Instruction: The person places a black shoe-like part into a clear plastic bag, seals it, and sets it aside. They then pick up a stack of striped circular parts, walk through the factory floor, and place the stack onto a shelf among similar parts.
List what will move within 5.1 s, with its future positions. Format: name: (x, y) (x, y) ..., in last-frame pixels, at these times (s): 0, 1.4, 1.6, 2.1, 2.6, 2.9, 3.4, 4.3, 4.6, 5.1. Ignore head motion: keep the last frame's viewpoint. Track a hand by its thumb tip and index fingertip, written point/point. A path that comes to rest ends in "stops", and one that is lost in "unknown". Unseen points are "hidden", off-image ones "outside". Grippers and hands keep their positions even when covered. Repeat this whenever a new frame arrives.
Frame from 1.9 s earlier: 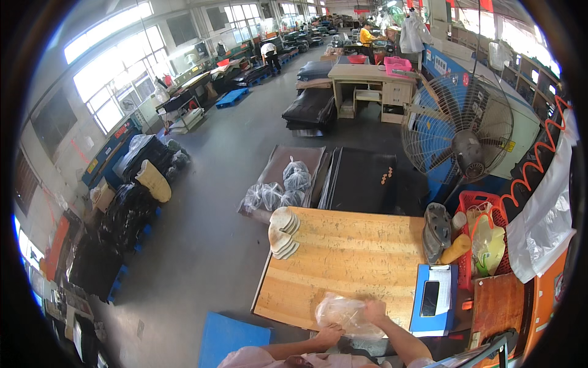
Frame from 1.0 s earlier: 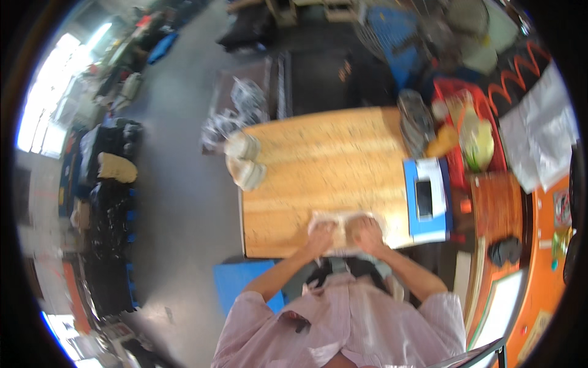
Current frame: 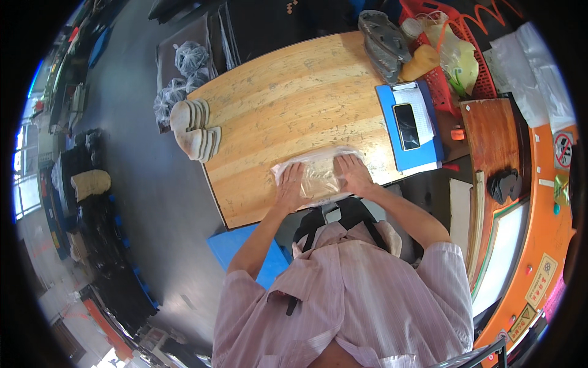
stack of black insole-shaped parts: (504, 186) (500, 181) (506, 182) (498, 178) (493, 170) (492, 167) (491, 166) (423, 132) (404, 134) (374, 192)
left hand: (309, 198)/(302, 165) (497, 175)/(483, 166) (494, 178)/(489, 164) (482, 173)/(495, 155) (494, 144)/(486, 129) (488, 144)/(484, 136) (486, 141)/(481, 131) (400, 148)/(398, 146) (383, 150)/(387, 133) (327, 182)/(366, 180)
right hand: (343, 183)/(338, 159) (483, 182)/(478, 183) (487, 180)/(485, 177) (482, 188)/(498, 179) (479, 183)/(500, 171) (482, 179)/(500, 169) (479, 178)/(495, 170) (410, 147)/(424, 134) (386, 158)/(403, 134) (449, 85)/(452, 90)

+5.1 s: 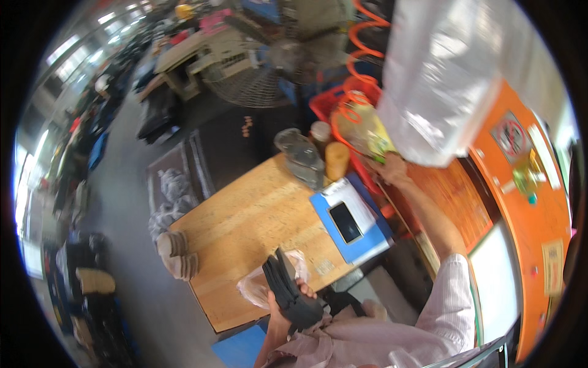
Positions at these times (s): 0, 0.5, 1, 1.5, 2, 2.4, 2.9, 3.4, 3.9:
stack of black insole-shaped parts: (292, 293) (248, 304) (219, 315) (214, 340) (217, 352) (214, 350) (216, 358) (220, 352) (217, 341)
green air blow gun with orange coiled hose: (379, 158) (378, 155) (335, 177) (191, 354) (175, 361) (184, 355) (175, 346) (184, 353) (199, 350)
left hand: (266, 290)/(301, 282) (231, 316)/(252, 291) (201, 324)/(219, 300) (203, 349)/(209, 331) (205, 362)/(211, 345) (206, 357)/(207, 341) (207, 361)/(212, 344) (214, 357)/(217, 340) (214, 343)/(218, 334)
right hand: (374, 165)/(381, 166) (372, 159)/(380, 150) (331, 183)/(335, 164) (172, 340)/(178, 339) (156, 344)/(161, 348) (163, 336)/(172, 341) (155, 326)/(162, 328) (164, 335)/(173, 339) (178, 333)/(186, 336)

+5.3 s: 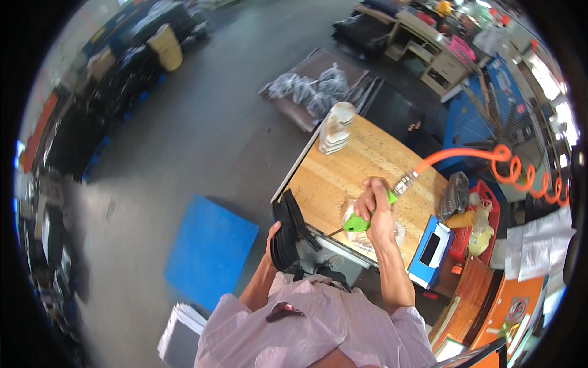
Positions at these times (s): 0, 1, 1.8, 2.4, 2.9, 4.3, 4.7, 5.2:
stack of black insole-shaped parts: (290, 233) (287, 230) (290, 238) (278, 229) (290, 235) (283, 220) (291, 223) (301, 218)
green air blow gun with orange coiled hose: (368, 213) (357, 213) (367, 217) (371, 215) (377, 206) (367, 213) (372, 204) (394, 212)
left hand: (278, 222)/(298, 223) (289, 233)/(284, 231) (277, 224)/(297, 228) (270, 223)/(282, 221) (278, 226)/(296, 229) (288, 217)/(289, 214) (283, 217)/(298, 219) (297, 214)/(312, 220)
right hand: (377, 180)/(365, 187) (364, 180)/(354, 187) (376, 186)/(366, 193) (357, 191)/(348, 198) (376, 181)/(365, 185) (361, 186)/(354, 191) (367, 176)/(360, 180) (389, 186)/(380, 188)

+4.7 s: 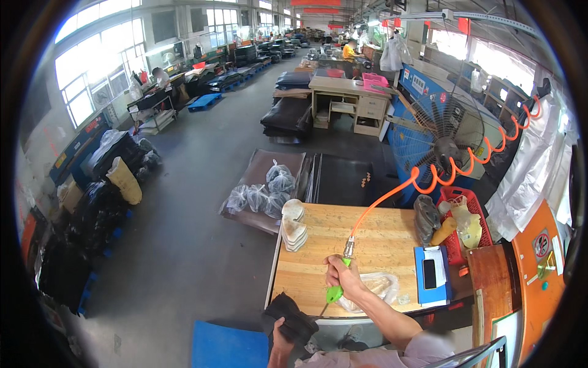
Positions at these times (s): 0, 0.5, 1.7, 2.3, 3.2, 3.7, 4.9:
stack of black insole-shaped parts: (289, 320) (296, 313) (316, 316) (312, 312) (346, 309) (384, 280) (374, 298)
green air blow gun with orange coiled hose: (338, 282) (351, 279) (373, 279) (363, 281) (471, 247) (466, 241) (466, 241)
left hand: (280, 318)/(294, 315) (291, 312)/(307, 311) (304, 307)/(321, 302) (302, 310)/(314, 305) (339, 302)/(349, 303) (377, 283)/(369, 284) (375, 308)/(372, 287)
right hand: (330, 257)/(326, 264) (352, 256)/(347, 261) (372, 254)/(366, 261) (365, 254)/(359, 261) (461, 243)/(470, 235) (393, 296)/(392, 283) (379, 303)/(374, 291)

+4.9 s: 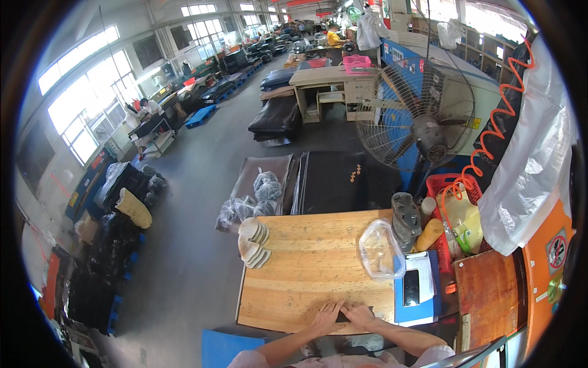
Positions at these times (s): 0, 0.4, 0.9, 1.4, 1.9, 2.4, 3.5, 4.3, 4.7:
clear plastic bag: (380, 249) (380, 249) (380, 249) (380, 249) (380, 250) (352, 283) (350, 294) (336, 304) (341, 312)
stack of black insole-shaped parts: (343, 314) (359, 313) (353, 315) (342, 320) (374, 320) (356, 302) (348, 301) (347, 297) (351, 307)
left hand: (344, 324)/(342, 302) (353, 321)/(349, 302) (349, 322)/(347, 307) (337, 327)/(335, 306) (363, 262)/(356, 266) (332, 310)/(334, 312) (323, 281)/(318, 276) (298, 301)/(298, 298) (318, 329)/(318, 328)
right hand: (349, 319)/(343, 307) (359, 322)/(371, 301) (354, 324)/(362, 306) (349, 328)/(352, 311) (374, 326)/(381, 320) (359, 299)/(359, 303) (372, 307)/(379, 305) (377, 310)/(377, 309) (383, 317)/(382, 320)

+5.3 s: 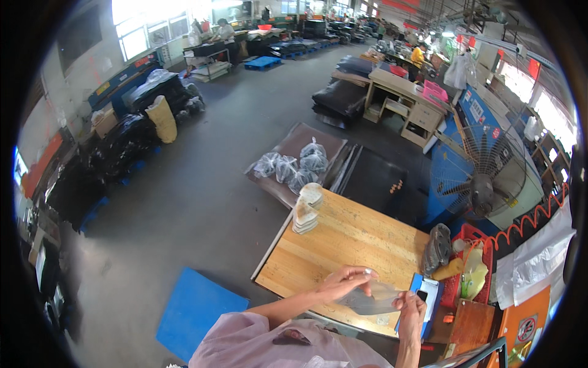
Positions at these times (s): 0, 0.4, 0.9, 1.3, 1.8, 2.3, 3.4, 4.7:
clear plastic bag: (372, 298) (326, 293) stops
stack of black insole-shaped parts: (372, 300) (327, 293) stops
left hand: (370, 278)/(376, 277) (333, 298)/(345, 286) (333, 299)/(340, 293) (318, 308)/(317, 310) (307, 294)/(308, 299) (328, 296)/(337, 291) (310, 282)/(317, 282) (309, 299)/(315, 302)
right hand: (410, 291)/(399, 298) (352, 299)/(345, 295) (339, 300)/(334, 295) (350, 293)/(350, 291) (364, 287)/(363, 285) (355, 294)/(354, 294) stops

